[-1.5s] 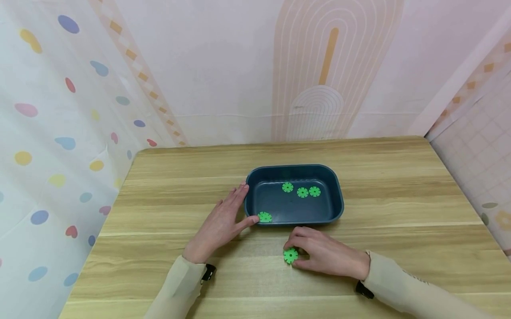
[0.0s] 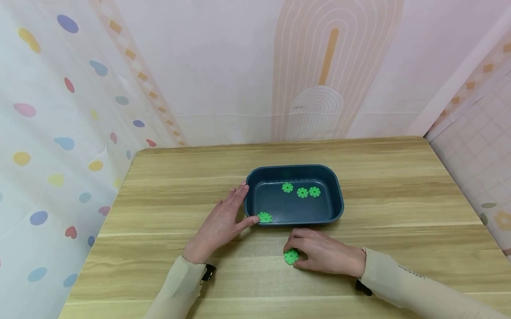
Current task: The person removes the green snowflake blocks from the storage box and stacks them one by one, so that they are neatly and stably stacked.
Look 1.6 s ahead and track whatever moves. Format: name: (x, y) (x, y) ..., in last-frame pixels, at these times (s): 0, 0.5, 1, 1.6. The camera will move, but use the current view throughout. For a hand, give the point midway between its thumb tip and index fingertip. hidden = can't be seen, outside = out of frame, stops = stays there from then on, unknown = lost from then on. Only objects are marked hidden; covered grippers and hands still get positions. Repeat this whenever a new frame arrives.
right hand: (278, 259) (277, 260) (274, 243) unknown

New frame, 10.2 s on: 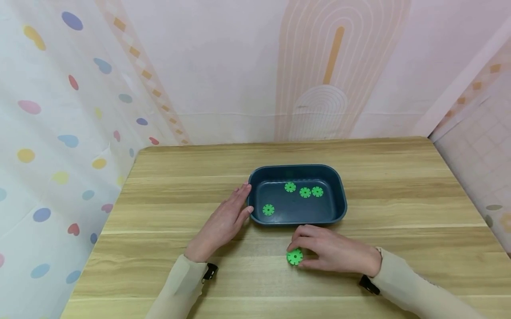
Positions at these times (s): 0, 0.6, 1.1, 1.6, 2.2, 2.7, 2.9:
right hand: (281, 259) (281, 260) (279, 259) (279, 258) (279, 259) (281, 241) (279, 226)

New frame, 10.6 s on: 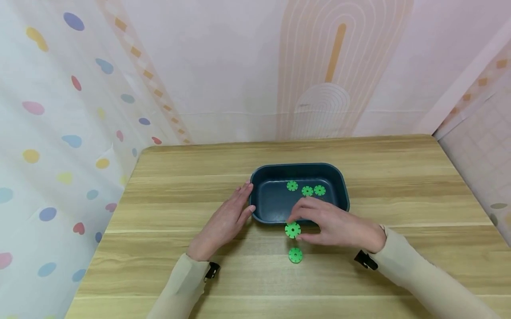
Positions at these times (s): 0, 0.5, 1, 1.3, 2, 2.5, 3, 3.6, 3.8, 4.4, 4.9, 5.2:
green snowflake block: (293, 229) (298, 240) (299, 253) (297, 255) stops
right hand: (281, 232) (287, 243) (288, 253) (285, 257) (283, 257) (282, 256) (281, 256) (281, 256) (283, 255) (292, 224) (293, 199) unknown

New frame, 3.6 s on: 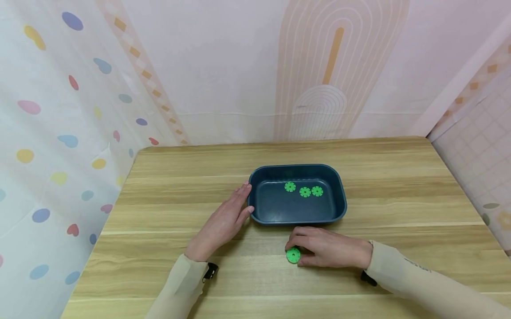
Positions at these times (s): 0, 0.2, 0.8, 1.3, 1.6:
right hand: (280, 256) (281, 255) (291, 224) (291, 200) unknown

